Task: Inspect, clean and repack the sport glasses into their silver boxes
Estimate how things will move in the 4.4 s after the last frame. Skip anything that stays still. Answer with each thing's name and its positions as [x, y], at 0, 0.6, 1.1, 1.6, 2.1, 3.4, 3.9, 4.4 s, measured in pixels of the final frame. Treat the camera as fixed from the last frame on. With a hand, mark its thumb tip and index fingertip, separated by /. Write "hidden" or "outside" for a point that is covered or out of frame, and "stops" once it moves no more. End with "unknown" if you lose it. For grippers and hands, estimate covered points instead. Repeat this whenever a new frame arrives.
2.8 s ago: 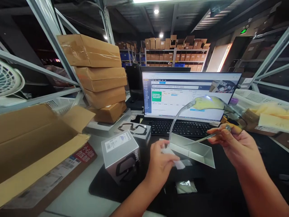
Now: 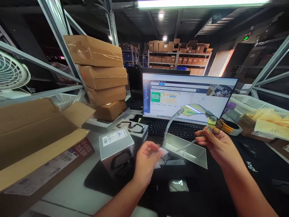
sport glasses with tinted lens: [192, 111] [192, 111] [195, 108] [193, 108] [193, 108] [180, 138] [184, 139] [212, 123]
left hand: [164, 151]/[156, 149] [161, 148]/[156, 146] [160, 147]/[157, 144] [158, 148]/[160, 145] [158, 149]/[161, 146] [164, 156]/[160, 141] [175, 155]/[178, 158] [175, 160]/[175, 163]
right hand: [205, 130]/[203, 130] [205, 130]/[203, 130] [207, 128]/[204, 130] [204, 129]/[202, 130] [204, 130]/[202, 130] [200, 141]/[196, 141] [194, 153]/[195, 147] [235, 133]/[235, 127]

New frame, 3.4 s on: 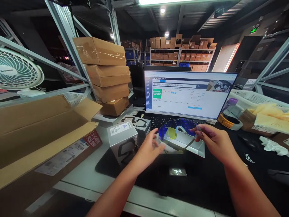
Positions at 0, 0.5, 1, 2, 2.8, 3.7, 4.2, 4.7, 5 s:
sport glasses with tinted lens: [178, 130] [180, 128] [207, 115] [202, 118] hidden [183, 191] [185, 192] [194, 175] [188, 177]
white protective sleeve: hidden hidden hidden [169, 155] [173, 157] [163, 167] [180, 175] [180, 150] [175, 146]
left hand: [163, 145]/[161, 133] [171, 139]/[175, 143] [174, 150]/[174, 153] [169, 170]/[169, 155] [170, 167]/[175, 162] [161, 175]/[169, 161] [173, 161]/[178, 168] [165, 151]/[169, 151] [172, 168]/[168, 173]
right hand: [196, 132]/[193, 132] [189, 140]/[191, 136] [227, 122]/[228, 118] [219, 122]/[220, 119] unknown

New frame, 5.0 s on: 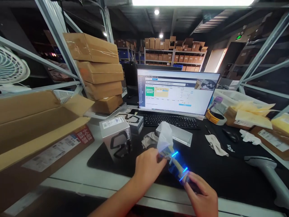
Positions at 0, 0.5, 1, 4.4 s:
sport glasses with tinted lens: [175, 164] [176, 163] [170, 161] hidden
white protective sleeve: [164, 139] [159, 143] [146, 146] [198, 168]
grey pouch with blue drawstring: [149, 140] [149, 140] [149, 140] [146, 160]
left hand: [162, 158]/[158, 163] [161, 165]/[164, 172] [157, 161]/[154, 170] [141, 167]/[146, 167]
right hand: [186, 181]/[185, 178] [187, 181]/[183, 174] [181, 166]/[175, 162] [202, 167]/[199, 157]

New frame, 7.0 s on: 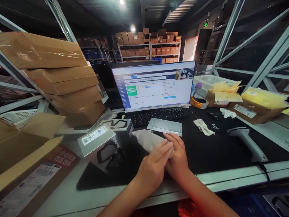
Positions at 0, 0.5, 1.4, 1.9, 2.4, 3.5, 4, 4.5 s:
grey pouch with blue drawstring: [151, 142] [157, 149] [160, 146] [168, 142] [151, 137] [182, 129] [164, 164] [165, 164]
black glasses case: hidden hidden [158, 162] [158, 162] [158, 162] [165, 172] [167, 178] [167, 176]
left hand: [161, 158]/[173, 148] [152, 172]/[155, 168] [126, 178]/[128, 179] [153, 189]/[159, 188] [169, 199]/[174, 203] [153, 182]/[158, 180] [154, 184]/[160, 176] [151, 179]/[155, 175]
right hand: [166, 149]/[160, 142] [174, 154]/[169, 155] [196, 133]/[191, 129] [206, 134]/[207, 128] [154, 147]/[146, 131] [170, 139]/[171, 122] [169, 166]/[160, 161] [164, 177]/[153, 156]

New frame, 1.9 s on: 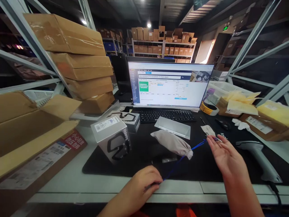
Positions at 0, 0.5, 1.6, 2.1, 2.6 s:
grey pouch with blue drawstring: [173, 143] [156, 135] [191, 132] [166, 164] [168, 164]
black glasses case: [168, 160] [168, 160] [169, 173] [171, 179] [171, 176]
left hand: [157, 187]/[164, 187] [173, 200]/[178, 205] [156, 180]/[162, 179] [157, 182]/[164, 175] [155, 177]/[160, 173]
right hand: [218, 141]/[219, 135] [160, 146]/[154, 129] [183, 141]/[184, 123] [174, 167]/[166, 160] [169, 177]/[160, 154]

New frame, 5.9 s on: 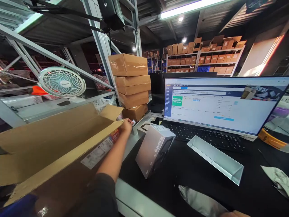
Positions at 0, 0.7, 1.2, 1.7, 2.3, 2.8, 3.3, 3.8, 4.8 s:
black glasses case: hidden hidden [206, 210] [206, 210] [191, 199] [199, 212] outside outside outside
pink printed label: [133, 123] [142, 115] [214, 171] [213, 157] hidden hidden hidden hidden hidden
left hand: [133, 121]/[131, 121] [140, 111]/[141, 111] [191, 154]/[193, 160] outside/[181, 165] [174, 187]/[170, 199] [190, 188]/[183, 206] [176, 199]/outside [186, 215]/[187, 206] outside/[180, 188]

